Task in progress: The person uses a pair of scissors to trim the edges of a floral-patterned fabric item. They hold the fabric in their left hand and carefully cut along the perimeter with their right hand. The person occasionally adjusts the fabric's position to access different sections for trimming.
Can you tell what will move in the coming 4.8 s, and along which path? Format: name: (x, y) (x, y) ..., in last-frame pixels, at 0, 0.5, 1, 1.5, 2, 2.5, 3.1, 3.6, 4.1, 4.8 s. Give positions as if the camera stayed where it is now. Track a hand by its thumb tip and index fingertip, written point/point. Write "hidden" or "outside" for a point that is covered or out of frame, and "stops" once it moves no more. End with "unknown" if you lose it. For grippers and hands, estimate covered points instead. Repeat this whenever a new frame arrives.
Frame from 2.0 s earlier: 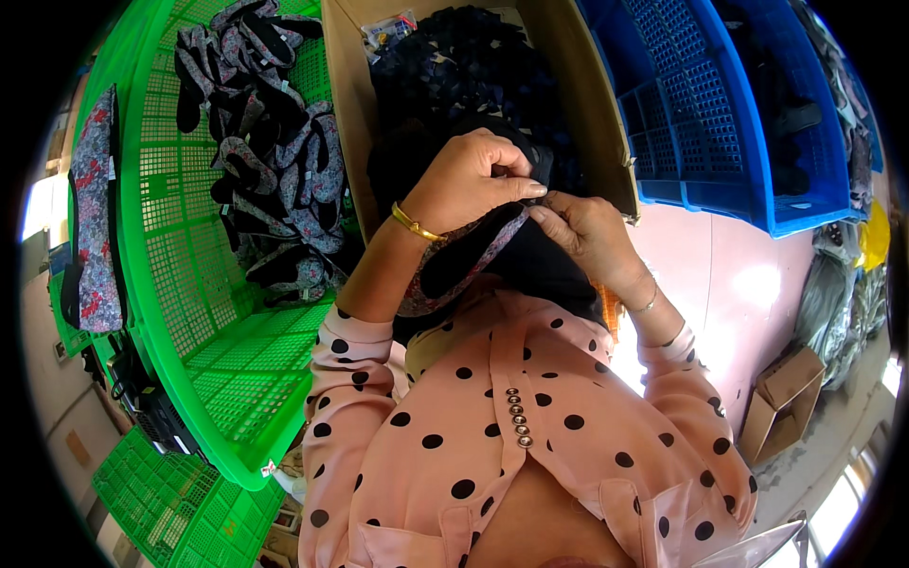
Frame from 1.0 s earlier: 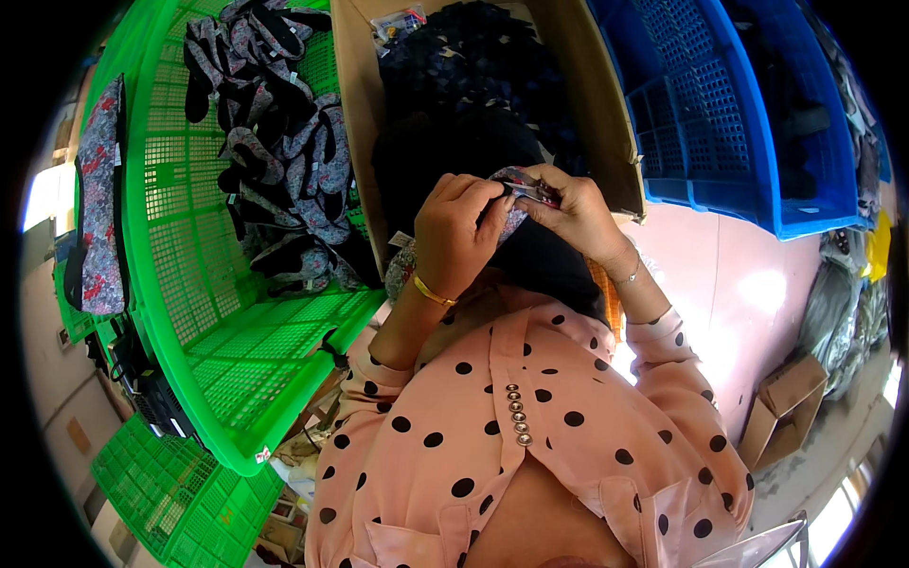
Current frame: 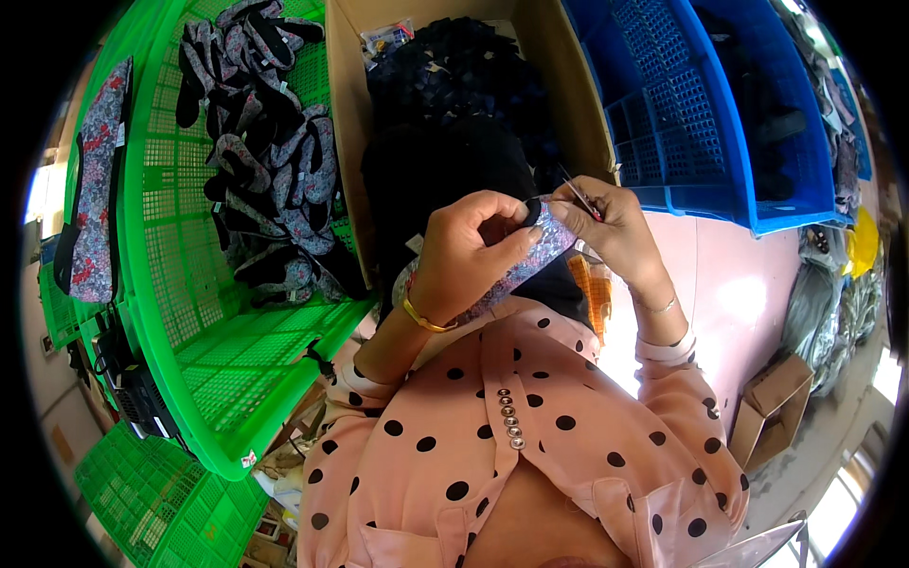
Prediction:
floral fabric shoe upper with black lining: (504, 267) (530, 274) (560, 316) (525, 332) (514, 319) (515, 293) (498, 239) (486, 242) (498, 243) (499, 243)
small thread-snip scissors: (582, 197) (581, 235) (620, 235) (561, 268) (542, 287) (535, 256) (521, 208) (533, 216) (560, 212) (535, 212)
left hand: (534, 237)/(524, 222) (535, 251)/(537, 224) (542, 296)/(553, 274) (501, 314)/(520, 287) (509, 356)/(518, 321) (505, 348)/(514, 300) (484, 184)/(480, 173) (456, 208)/(464, 193) (490, 214)/(490, 188) (511, 201)/(509, 195)
right hand: (548, 210)/(553, 205) (562, 264)/(605, 231) (620, 248)/(621, 262) (539, 323)/(539, 304) (540, 357)/(520, 299) (528, 330)/(519, 283) (525, 211)/(534, 201) (528, 216)/(542, 211) (558, 216)/(567, 215) (530, 225)/(556, 220)

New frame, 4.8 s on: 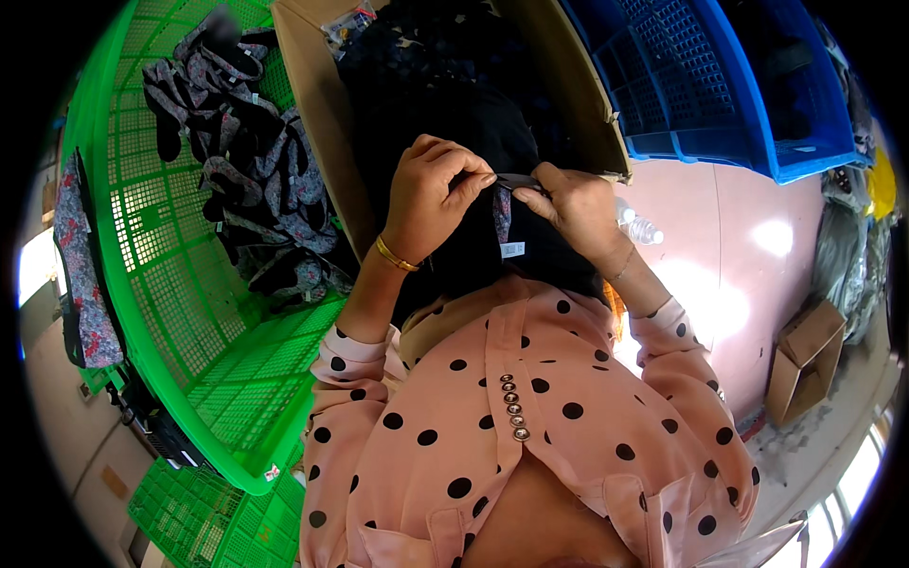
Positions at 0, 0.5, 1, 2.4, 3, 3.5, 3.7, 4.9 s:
floral fabric shoe upper with black lining: (483, 224) (473, 223) (419, 198) (553, 313) (528, 302) (463, 164) (474, 169) (485, 134)
small thread-snip scissors: (520, 183) (510, 152) (511, 248) (539, 289) (554, 254) (483, 118) (514, 150) (535, 106)
left hand: (488, 176)/(483, 170) (443, 190)/(417, 141) (381, 153)/(368, 153) (545, 343)/(541, 309) (515, 319)/(515, 287) (452, 145)/(442, 129) (464, 141)/(455, 123) (315, 139)/(309, 129)
right hand: (516, 198)/(546, 188) (496, 163)/(510, 148) (497, 273)/(505, 201) (539, 316)/(533, 267) (530, 294)/(531, 290) (465, 152)/(484, 146) (501, 189)/(497, 137) (512, 134)/(518, 129)

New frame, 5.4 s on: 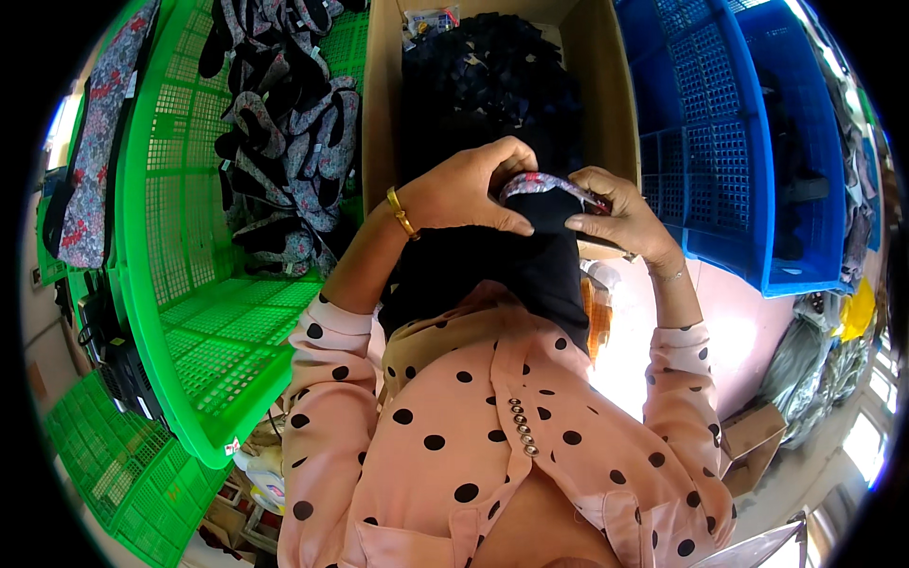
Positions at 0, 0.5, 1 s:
floral fabric shoe upper with black lining: (544, 203) (532, 201) (515, 206)
small thread-snip scissors: (594, 202) (557, 187) (582, 185)
left hand: (528, 234)/(532, 172) (516, 199)/(504, 172) (515, 191)/(507, 172)
right hand: (564, 227)/(566, 197) (559, 199)/(570, 184) (568, 188)/(576, 181)

